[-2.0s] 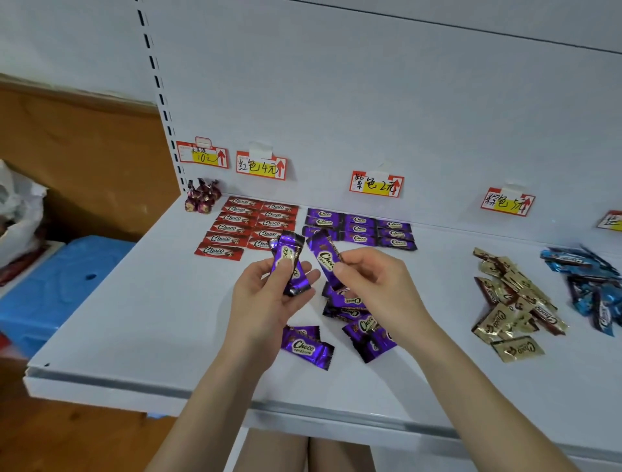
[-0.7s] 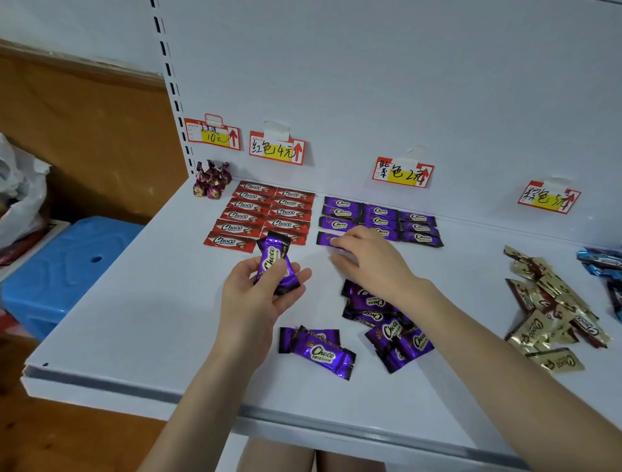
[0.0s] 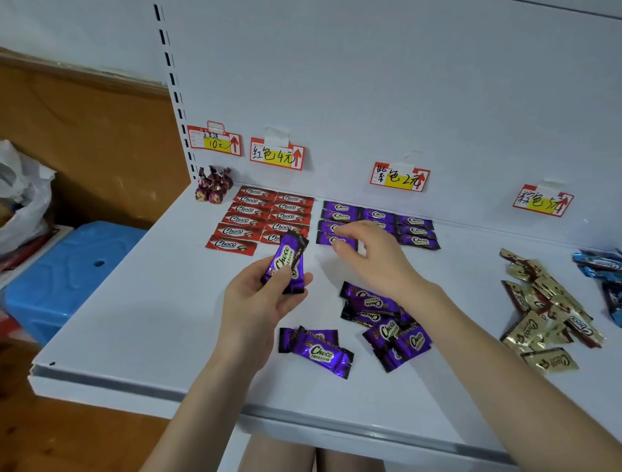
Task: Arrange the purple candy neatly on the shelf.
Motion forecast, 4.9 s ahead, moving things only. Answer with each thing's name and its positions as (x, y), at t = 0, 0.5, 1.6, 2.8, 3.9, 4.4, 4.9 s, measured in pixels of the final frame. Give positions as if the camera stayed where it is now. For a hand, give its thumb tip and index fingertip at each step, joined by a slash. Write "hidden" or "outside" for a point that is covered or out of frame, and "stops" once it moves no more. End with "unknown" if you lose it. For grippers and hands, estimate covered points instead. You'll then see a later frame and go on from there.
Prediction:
purple Choco candy packet: (295, 265) (348, 273) (374, 248) hidden (382, 248) stops
purple Choco candy packet: (283, 260) (318, 262) (308, 255) (362, 268) (421, 254) (420, 253) (426, 256)
bunch of purple candy packets: (316, 348) (316, 348) (316, 348) (316, 348) hidden hidden (343, 362)
bunch of purple candy packets: (384, 326) (384, 326) (384, 326) (384, 326) (400, 328) (391, 329) (382, 333)
left hand: (287, 265)/(290, 255) (325, 271)/(326, 263) (306, 258)/(312, 253) (348, 274)/(352, 268) (434, 347)/(406, 281) (412, 335)/(404, 303) (400, 341)/(378, 302)
right hand: (334, 239)/(330, 226) (346, 268)/(349, 233) (379, 250)/(371, 243) (371, 250)/(373, 229) (426, 258)/(426, 247) (420, 256)/(411, 247) (395, 307)/(386, 292)

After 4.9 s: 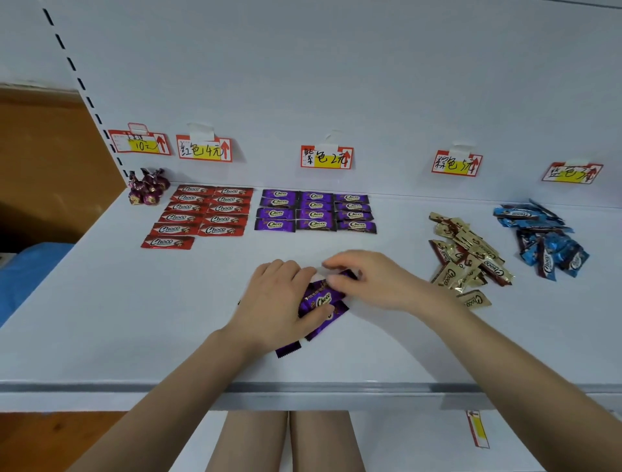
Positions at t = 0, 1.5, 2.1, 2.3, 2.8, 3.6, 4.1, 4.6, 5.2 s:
bunch of purple candy packets: (290, 336) (241, 307) (253, 318) (249, 306) (256, 306) (242, 287) (230, 271) (223, 281) (191, 289)
bunch of purple candy packets: (322, 303) (307, 309) (323, 297) (323, 296) (326, 295) (331, 283) (271, 261) hidden hidden
left hand: (330, 305)/(314, 274) (232, 227)/(211, 264) (280, 251)/(250, 285) (280, 311)/(245, 276) (278, 318)/(252, 294) (261, 266)/(236, 239) (230, 239)/(242, 230) (240, 251)/(240, 233) (205, 264)/(184, 257)
right hand: (326, 275)/(320, 264) (286, 325)/(299, 309) (310, 300)/(323, 295) (311, 300)/(324, 294) (314, 296)/(331, 299) (315, 274)/(323, 285) (242, 246)/(238, 242) (274, 215)/(239, 212) (259, 233)/(267, 232)

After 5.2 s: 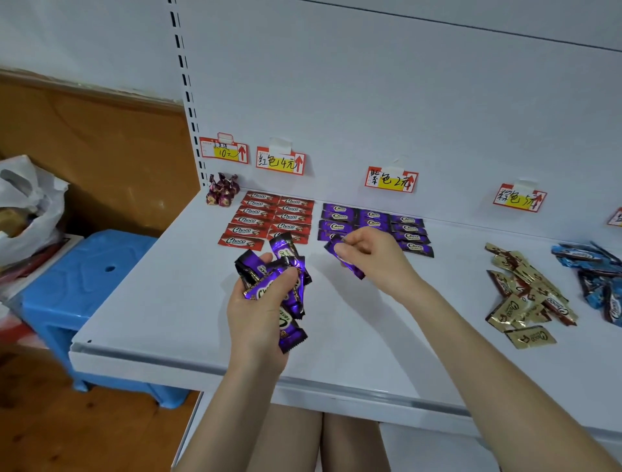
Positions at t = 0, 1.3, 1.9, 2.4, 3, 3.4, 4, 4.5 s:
bunch of purple candy packets: (277, 287) (273, 285) (308, 295) (308, 293) (302, 291) (303, 291) (320, 287) (339, 294)
purple Choco candy packet: (345, 256) (334, 248) stops
purple Choco candy packet: hidden hidden (338, 261) (392, 271) (385, 269) (375, 254) stops
purple Choco candy packet: hidden hidden hidden hidden hidden hidden (341, 279) (377, 273)
left hand: (292, 266)/(273, 257) (287, 268)/(270, 254) (327, 280)/(316, 263) (323, 274)/(311, 259) (317, 273)/(306, 258) (318, 272)/(306, 257) (326, 253)/(325, 253) (358, 268)/(344, 256)
right hand: (334, 243)/(339, 243) (330, 257)/(332, 244) (338, 244)/(338, 252) (404, 257)/(405, 250) (385, 271)/(383, 266) (378, 253)/(372, 250) (358, 260)/(361, 271) (374, 266)/(377, 240)

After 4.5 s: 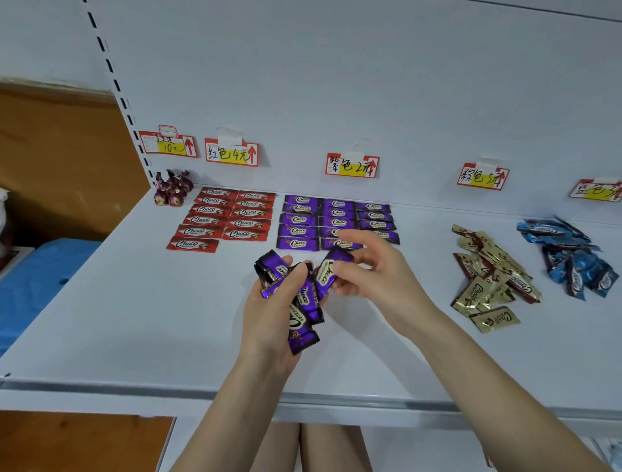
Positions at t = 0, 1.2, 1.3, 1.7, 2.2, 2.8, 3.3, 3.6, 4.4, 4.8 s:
bunch of purple candy packets: (292, 295) (306, 297) (301, 297) (294, 299) (295, 299) (295, 299) (274, 290) (253, 289) (255, 295) (228, 298)
purple Choco candy packet: (330, 270) (394, 264) (394, 265) (383, 248) stops
purple Choco candy packet: hidden hidden hidden hidden hidden hidden (284, 306) (280, 311) (295, 273) (301, 263)
left hand: (308, 266)/(297, 254) (320, 262)/(313, 261) (315, 262)/(309, 262) (309, 264)/(302, 263) (309, 266)/(304, 262) (303, 262)/(302, 263) (257, 257)/(279, 257) (257, 267)/(256, 256) (272, 273)/(258, 257) (235, 275)/(217, 263)
right hand: (330, 261)/(331, 233) (385, 257)/(383, 244) (390, 250)/(389, 242) (385, 257)/(381, 248) (382, 261)/(379, 248) (384, 259)/(381, 244) (282, 301)/(292, 296) (276, 311)/(276, 297) (291, 278)/(299, 260) (305, 270)/(305, 263)

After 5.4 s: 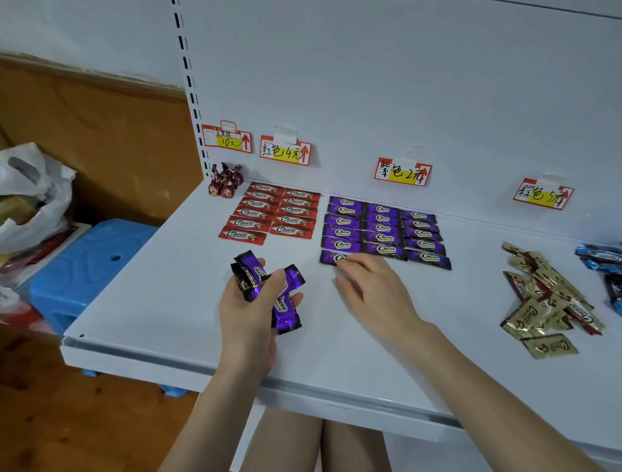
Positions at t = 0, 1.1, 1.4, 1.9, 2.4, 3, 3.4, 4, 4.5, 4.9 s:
bunch of purple candy packets: (269, 290) (304, 305) (310, 304) (307, 296) (301, 294) (302, 295) (333, 294) (346, 295) (341, 303) (341, 302)
purple Choco candy packet: hidden (346, 288) (357, 294) (392, 272) (386, 267) (385, 265) (391, 268) stops
purple Choco candy packet: hidden (319, 323) (325, 323) (325, 303) (322, 297) (322, 297) (361, 300) (394, 304) (447, 283) (438, 276)
left hand: (277, 268)/(260, 257) (322, 279)/(314, 270) (330, 284)/(319, 269) (318, 290)/(309, 266) (314, 282)/(301, 263) (311, 282)/(303, 266) (350, 286)/(349, 262) (371, 290)/(373, 270) (352, 287)/(357, 277) (351, 285)/(354, 275)
right hand: (340, 275)/(338, 262) (367, 273)/(372, 270) (358, 304)/(357, 277) (396, 276)/(394, 262) (388, 279)/(381, 266) (390, 276)/(384, 266) (367, 286)/(374, 287) (376, 312)/(374, 283) (448, 286)/(439, 277) (436, 282)/(428, 273)

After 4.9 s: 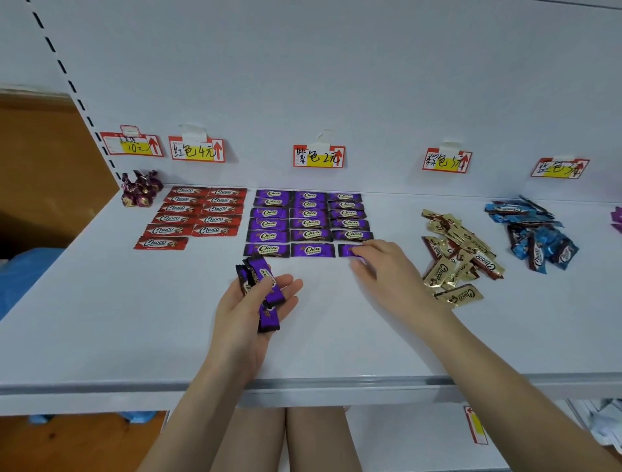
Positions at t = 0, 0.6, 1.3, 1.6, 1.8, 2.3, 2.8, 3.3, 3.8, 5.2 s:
bunch of purple candy packets: (260, 292) (256, 293) (222, 303) (210, 308) (202, 307) (184, 302) (164, 300) (173, 296) (226, 291) (221, 291)
purple Choco candy packet: (266, 279) (264, 279) (250, 280) (249, 287) (248, 295) (264, 273) (261, 264) stops
purple Choco candy packet: hidden hidden hidden hidden hidden (197, 308) (184, 303) (196, 294) (270, 286) (311, 264)
left hand: (268, 274)/(270, 264) (264, 272)/(268, 263) (235, 273)/(246, 273) (226, 272)/(243, 274) (225, 280)/(227, 276) (197, 283)/(199, 276) (178, 287)/(174, 277) (194, 280)/(189, 272) (250, 286)/(255, 280) (223, 279)/(235, 277)
right hand: (357, 257)/(352, 249) (356, 259)/(353, 250) (327, 246)/(318, 239) (253, 268)/(244, 253) (254, 292)/(248, 281) (267, 273)/(264, 265) (263, 276)/(262, 270) (267, 264)/(262, 254) (282, 267)/(282, 256) (312, 275)/(311, 266)

